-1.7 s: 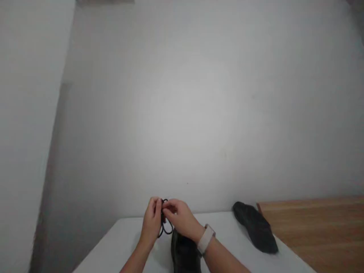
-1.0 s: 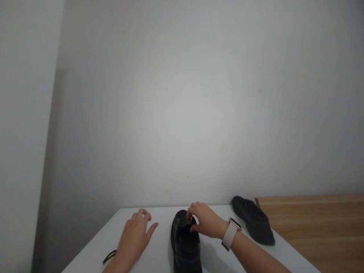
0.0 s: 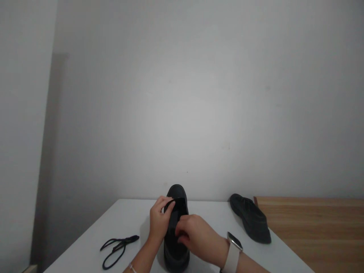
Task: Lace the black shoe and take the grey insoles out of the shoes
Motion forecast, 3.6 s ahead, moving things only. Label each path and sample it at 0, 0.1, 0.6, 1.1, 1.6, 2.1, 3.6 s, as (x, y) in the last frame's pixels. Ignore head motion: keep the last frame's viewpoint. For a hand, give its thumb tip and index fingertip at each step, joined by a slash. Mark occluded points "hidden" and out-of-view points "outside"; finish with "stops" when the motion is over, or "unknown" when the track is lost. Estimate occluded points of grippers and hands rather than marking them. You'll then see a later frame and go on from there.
black shoe: (177, 227) (177, 226) (180, 219) (181, 217) (181, 217) (180, 221) (178, 230)
right hand: (182, 239)/(177, 240) (181, 243)/(179, 243) (178, 234)/(174, 239) (176, 232)/(173, 236) (178, 239)/(170, 232) (181, 243)/(171, 237) (120, 234)/(112, 228)

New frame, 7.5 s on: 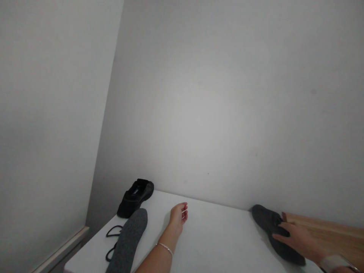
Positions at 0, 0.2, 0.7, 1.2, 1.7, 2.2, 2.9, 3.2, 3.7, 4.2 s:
black shoe: (277, 234) (262, 234) (203, 230) (206, 242) (205, 243) (206, 243) (206, 243) (205, 243) (208, 246) (209, 246)
left hand: (186, 205)/(186, 204) (186, 205)/(186, 204) (198, 202)/(202, 205) (205, 217)/(204, 211) (205, 210)/(205, 213) (205, 211)/(206, 211) (203, 212)/(204, 215) (203, 212)/(203, 215) (207, 213)/(206, 217) (202, 209)/(203, 217)
right hand: (276, 232)/(279, 229) (253, 226)/(254, 224) (193, 238)/(193, 244) (207, 206)/(207, 216) (207, 225)/(205, 216) (209, 216)/(207, 213) (208, 220)/(207, 212) (209, 215)/(208, 216) (215, 207)/(215, 210) (218, 206)/(212, 212)

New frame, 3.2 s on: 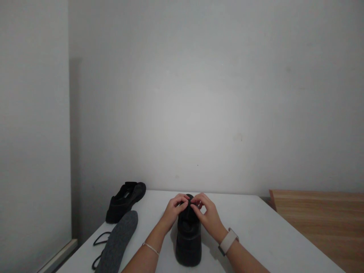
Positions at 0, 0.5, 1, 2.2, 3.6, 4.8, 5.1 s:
left hand: (188, 203)/(189, 206) (191, 203)/(192, 207) (186, 200)/(187, 208) (186, 203)/(184, 205) (178, 194)/(179, 199) (185, 202)/(183, 203) (185, 200)/(182, 202)
right hand: (193, 205)/(192, 206) (199, 197)/(199, 199) (201, 195)/(197, 201) (196, 204)/(198, 204) (203, 196)/(202, 199) (197, 201)/(199, 205) (198, 201)/(199, 204)

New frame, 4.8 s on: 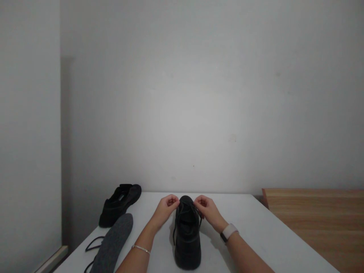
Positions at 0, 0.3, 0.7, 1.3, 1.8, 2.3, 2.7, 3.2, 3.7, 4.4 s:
left hand: (181, 202)/(179, 204) (181, 201)/(178, 203) (182, 205)/(180, 207) (181, 200)/(179, 205) (179, 200)/(177, 203) (179, 201)/(178, 204) (174, 195)/(174, 199) (169, 191)/(170, 199) (181, 202)/(179, 205) (181, 202)/(179, 204)
right hand: (193, 201)/(195, 205) (194, 202)/(195, 205) (194, 204)/(197, 207) (198, 198)/(198, 205) (200, 196)/(201, 203) (202, 195)/(201, 203) (203, 193)/(202, 200) (210, 188)/(206, 193) (196, 203)/(197, 206) (195, 202)/(197, 204)

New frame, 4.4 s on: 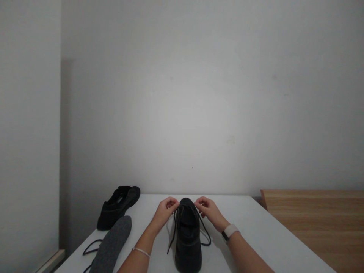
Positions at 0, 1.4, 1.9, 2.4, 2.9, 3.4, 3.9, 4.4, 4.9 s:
black shoelace: (187, 209) (187, 204) (187, 202) (187, 203) (186, 203) (186, 206) (186, 209) (186, 208) (187, 204)
left hand: (180, 204)/(179, 206) (181, 205)/(177, 211) (181, 206)/(179, 207) (163, 191)/(165, 198) (158, 189)/(160, 198) (166, 193)/(164, 209) (181, 205)/(180, 209) (179, 202)/(178, 203) (179, 202)/(177, 203)
right hand: (194, 203)/(196, 206) (195, 206)/(197, 210) (195, 204)/(196, 208) (212, 189)/(209, 195) (213, 187)/(210, 193) (207, 191)/(203, 201) (194, 206)/(194, 207) (195, 202)/(194, 203) (199, 199)/(201, 201)

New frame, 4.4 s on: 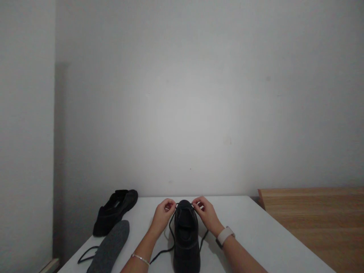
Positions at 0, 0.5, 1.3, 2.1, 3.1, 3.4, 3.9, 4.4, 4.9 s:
black shoelace: (184, 210) (185, 206) (185, 202) (185, 203) (180, 198) (168, 193) (115, 218) (116, 249) (115, 243)
left hand: (178, 204)/(177, 206) (177, 205)/(176, 205) (179, 208)/(177, 210) (173, 202)/(172, 207) (160, 170)/(160, 170) (171, 169)/(170, 175) (138, 189)/(135, 195) (128, 231)/(127, 232) (179, 224)/(184, 207)
right hand: (193, 204)/(193, 205) (198, 201)/(199, 203) (195, 205)/(196, 210) (199, 201)/(200, 205) (199, 178)/(198, 178) (170, 174)/(172, 175) (155, 193)/(154, 193) (179, 204)/(179, 206) (187, 234)/(184, 210)

